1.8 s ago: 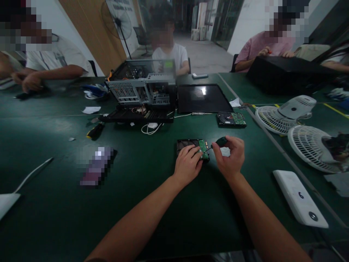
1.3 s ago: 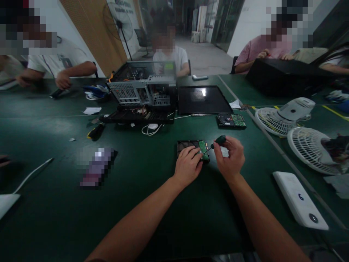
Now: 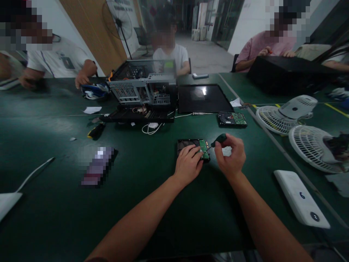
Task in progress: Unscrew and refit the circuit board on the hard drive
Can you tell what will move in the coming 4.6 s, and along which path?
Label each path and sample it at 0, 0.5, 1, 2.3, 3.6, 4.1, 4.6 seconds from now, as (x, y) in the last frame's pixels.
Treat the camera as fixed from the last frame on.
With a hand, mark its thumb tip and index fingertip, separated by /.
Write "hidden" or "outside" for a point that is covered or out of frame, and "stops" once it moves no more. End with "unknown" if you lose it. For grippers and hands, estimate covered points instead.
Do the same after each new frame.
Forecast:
left hand: (202, 160)/(205, 153) (202, 159)/(205, 153) (196, 160)/(202, 151) stops

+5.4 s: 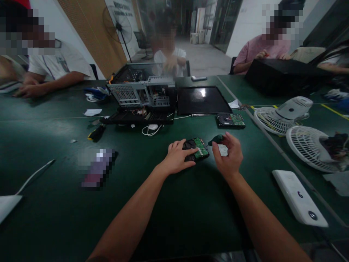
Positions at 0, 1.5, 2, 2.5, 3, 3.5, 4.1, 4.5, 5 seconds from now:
hard drive with green circuit board: (194, 151) (200, 156) (198, 153) stops
screwdriver with dark green handle: (215, 140) (195, 133) (191, 130) (189, 132) (189, 131) (190, 131) stops
left hand: (195, 163)/(198, 150) (204, 133)/(204, 128) (195, 129)/(198, 125) (195, 128)/(197, 123) (195, 128)/(194, 126) (197, 129)/(197, 125) stops
right hand: (214, 144)/(226, 132) (193, 166)/(201, 152) (200, 167)/(196, 149) (198, 163)/(196, 147) stops

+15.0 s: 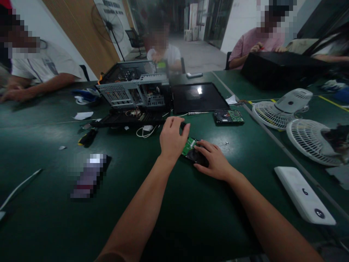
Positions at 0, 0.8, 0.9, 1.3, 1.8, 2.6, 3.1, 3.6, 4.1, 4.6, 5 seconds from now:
left hand: (187, 124)/(186, 122) (191, 127)/(191, 123) (193, 127)/(188, 124) (189, 125)/(188, 123) (186, 124)/(189, 122) (191, 127)/(188, 124) (187, 126)/(192, 119) (192, 127)/(189, 123) (188, 126)/(190, 120) (191, 128)/(195, 120) (190, 129)/(195, 120)
right hand: (196, 165)/(193, 147) (196, 165)/(193, 148) (196, 165)/(193, 148) (196, 165)/(193, 148) (196, 165)/(193, 148) (196, 165)/(193, 147) (196, 165)/(194, 148) (196, 165)/(193, 147) (196, 165)/(194, 148) (194, 164)/(193, 148) (234, 141)/(233, 141)

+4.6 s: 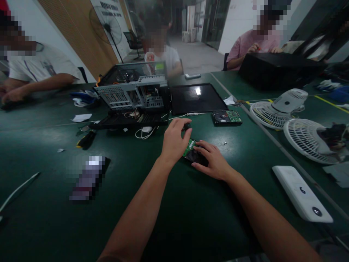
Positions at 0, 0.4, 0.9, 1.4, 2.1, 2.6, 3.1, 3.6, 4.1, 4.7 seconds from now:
left hand: (189, 129)/(193, 121) (189, 130)/(193, 121) (189, 129)/(193, 121) (190, 129)/(193, 122) (189, 130)/(193, 123) (189, 130)/(194, 123) (184, 124)/(186, 117) (186, 126)/(189, 119) stops
right hand: (193, 165)/(192, 149) (232, 141)/(232, 141) (225, 143)/(225, 145) (216, 140)/(216, 142) (192, 139)/(192, 141) (196, 144)/(197, 142) (192, 163)/(188, 149) (195, 164)/(189, 150) stops

